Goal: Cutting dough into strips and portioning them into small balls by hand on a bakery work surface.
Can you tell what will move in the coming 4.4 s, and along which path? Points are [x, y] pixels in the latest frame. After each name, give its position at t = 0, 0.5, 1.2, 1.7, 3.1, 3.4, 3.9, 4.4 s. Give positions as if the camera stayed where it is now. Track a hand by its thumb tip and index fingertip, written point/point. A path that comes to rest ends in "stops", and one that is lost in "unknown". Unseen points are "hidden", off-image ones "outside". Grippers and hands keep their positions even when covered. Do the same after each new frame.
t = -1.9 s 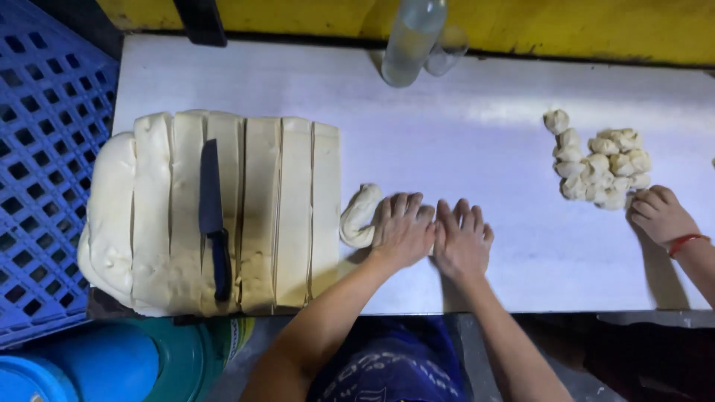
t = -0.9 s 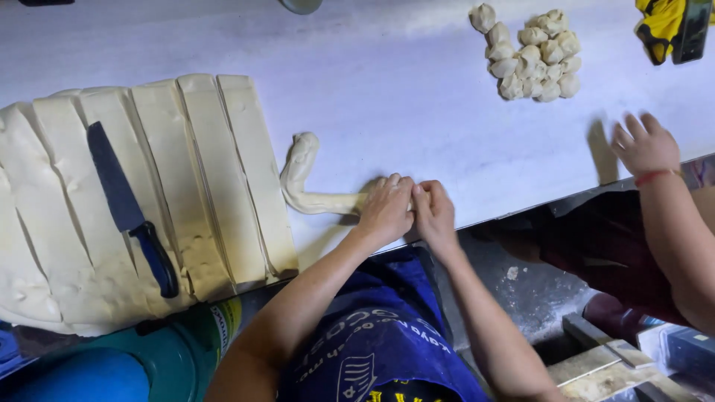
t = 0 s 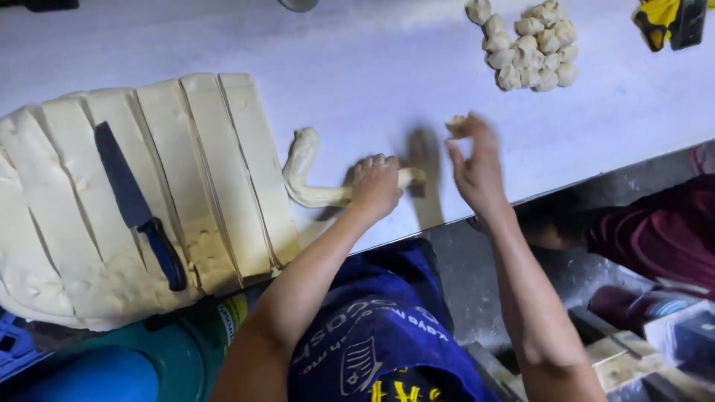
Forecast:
rolled dough rope: [333, 197] [321, 195] [314, 198] [316, 199] [367, 200] [392, 202] [378, 198] [375, 202]
small dough ball: hidden hidden hidden [420, 139] [427, 103] stops
left hand: [395, 191]/[392, 175] [404, 192]/[403, 188] [380, 209]/[376, 169] [385, 200]/[372, 155] [334, 176]/[319, 171] [419, 213]/[413, 181] [430, 214]/[433, 183] [444, 212]/[435, 173]
right hand: [459, 150]/[466, 137] [414, 171]/[414, 183] [383, 165]/[382, 178] [396, 169]/[402, 156] [404, 210]/[407, 188] [443, 208]/[458, 179] [442, 182]/[435, 191] [472, 226]/[471, 228]

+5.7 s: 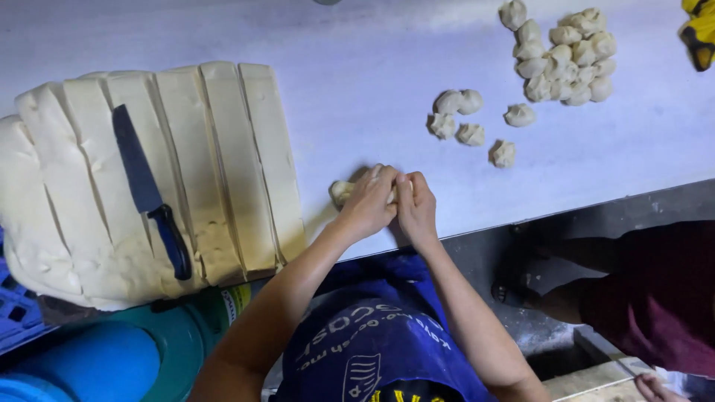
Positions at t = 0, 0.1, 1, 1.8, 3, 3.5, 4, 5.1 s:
rolled dough rope: [363, 193] [361, 197] [361, 190] [351, 178] [372, 192] [381, 190] [374, 170] [385, 198]
left hand: [393, 206]/[396, 182] [393, 211]/[397, 178] [370, 200]/[367, 168] [398, 215]/[388, 164] [363, 202]/[363, 184] [382, 210]/[387, 177] [384, 175]/[380, 173] [397, 208]/[398, 185]
right hand: [402, 176]/[400, 184] [404, 173]/[402, 187] [373, 167]/[375, 183] [448, 166]/[459, 134] [388, 198]/[388, 178] [399, 172]/[393, 182] [387, 225]/[389, 230] [404, 177]/[401, 185]

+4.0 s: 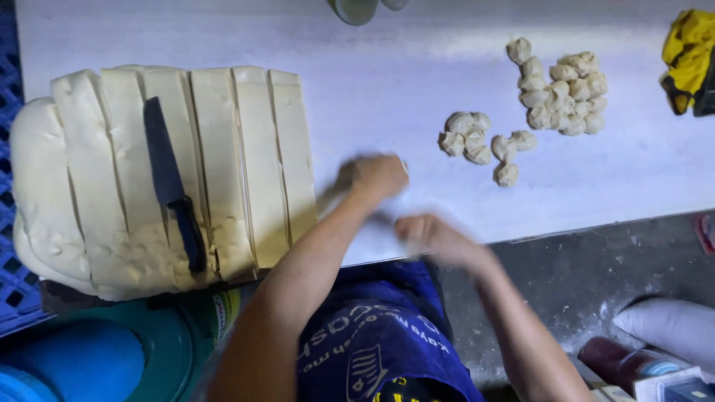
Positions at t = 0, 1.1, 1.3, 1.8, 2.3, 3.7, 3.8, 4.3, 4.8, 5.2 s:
rolled dough rope: [385, 173] [398, 198] [406, 188] [422, 147] hidden hidden hidden hidden hidden hidden
long dough strip: [294, 162] [294, 162] [294, 162] [294, 162] [294, 162] [305, 173] [306, 177] [309, 194] [363, 213] [410, 201]
left hand: [396, 178]/[391, 176] [409, 209]/[411, 186] [420, 200]/[414, 189] [439, 155]/[418, 147] [518, 140]/[512, 106] [238, 150]/[240, 135] [235, 92]/[229, 61] [361, 147]/[362, 150] [256, 201]/[265, 135] [380, 210]/[371, 173]
right hand: [401, 223]/[403, 227] [418, 179]/[413, 187] [421, 165]/[423, 178] [471, 210]/[470, 191] [499, 152]/[508, 127] [269, 89]/[270, 82] [279, 101]/[270, 83] [317, 196]/[319, 155] [416, 280]/[390, 232] [377, 223]/[390, 175]

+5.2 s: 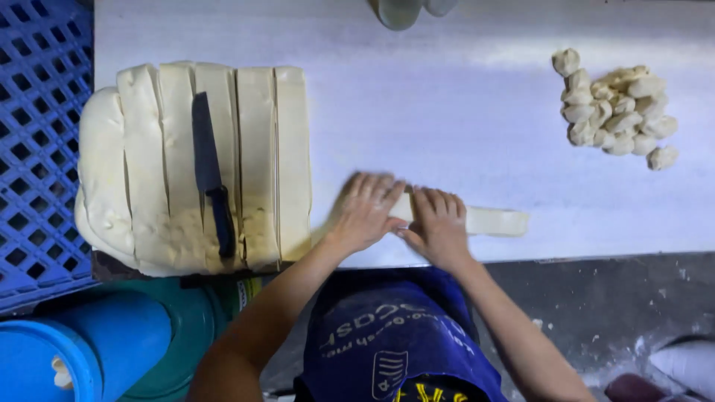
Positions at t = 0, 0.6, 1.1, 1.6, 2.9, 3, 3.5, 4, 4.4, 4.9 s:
long dough strip: [436, 214] [440, 202] [434, 209] [442, 198] [396, 214] [393, 216] [387, 214] [383, 215] [375, 213] [373, 216]
small dough ball: hidden hidden hidden hidden hidden hidden hidden [503, 230] [521, 174] [521, 174]
left hand: [405, 220]/[399, 182] [410, 204]/[414, 179] [412, 200]/[406, 182] [452, 208]/[448, 175] [456, 246]/[450, 203] [464, 248]/[465, 210] [454, 247]/[461, 213] [467, 221]/[468, 197] [438, 235]/[446, 205] [442, 229]/[447, 188]
right hand: [400, 233]/[418, 187] [413, 214]/[416, 186] [411, 213]/[417, 184] [473, 233]/[491, 198] [472, 243]/[493, 217] [474, 237]/[491, 217] [471, 213]/[463, 221] [500, 245]/[507, 240] [455, 200]/[447, 208] [487, 200]/[501, 181]

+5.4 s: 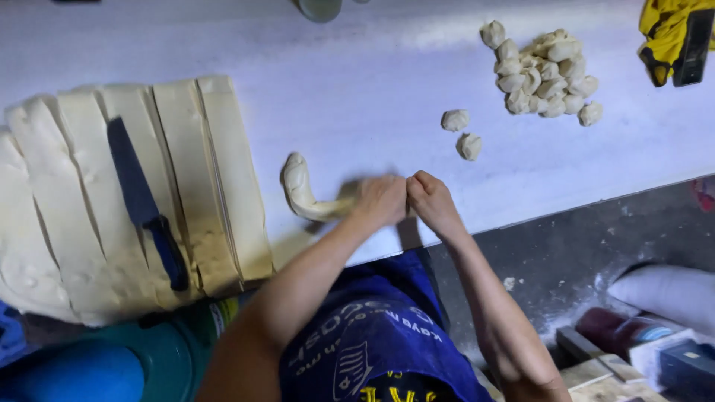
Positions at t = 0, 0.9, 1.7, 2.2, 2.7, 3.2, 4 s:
long dough strip: [332, 209] [323, 210] [321, 218] [384, 199] [389, 200] [397, 192] [392, 202]
left hand: [403, 206]/[399, 198] [388, 200]/[380, 197] [311, 184]/[303, 178] [374, 211]/[372, 185] [391, 202]/[376, 179] [400, 181]/[378, 191] [431, 213]/[425, 196]
right hand: [410, 184]/[409, 197] [390, 210]/[388, 219] [351, 231]/[346, 209] [397, 224]/[397, 195] [390, 214]/[387, 189] [393, 212]/[397, 189] [445, 197]/[442, 188]

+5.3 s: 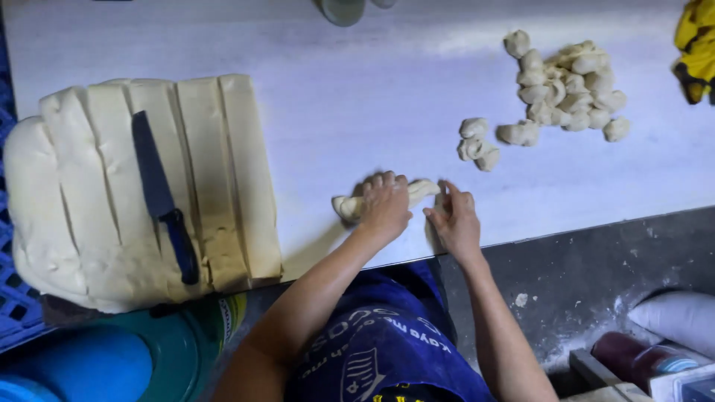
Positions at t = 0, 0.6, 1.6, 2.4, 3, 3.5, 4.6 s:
long dough strip: [385, 200] [377, 205] [361, 207] [369, 202] [370, 200] [367, 196] [406, 193]
left hand: [409, 214]/[399, 183] [396, 220]/[396, 189] [385, 211]/[384, 193] [395, 223]/[391, 179] [388, 205]/[388, 186] [404, 206]/[384, 162] [412, 203]/[410, 197]
right hand: [426, 215]/[446, 179] [409, 183]/[404, 191] [403, 183]/[400, 183] [448, 191]/[468, 180] [388, 174]/[390, 183] [430, 215]/[439, 205] [424, 182]/[420, 193]

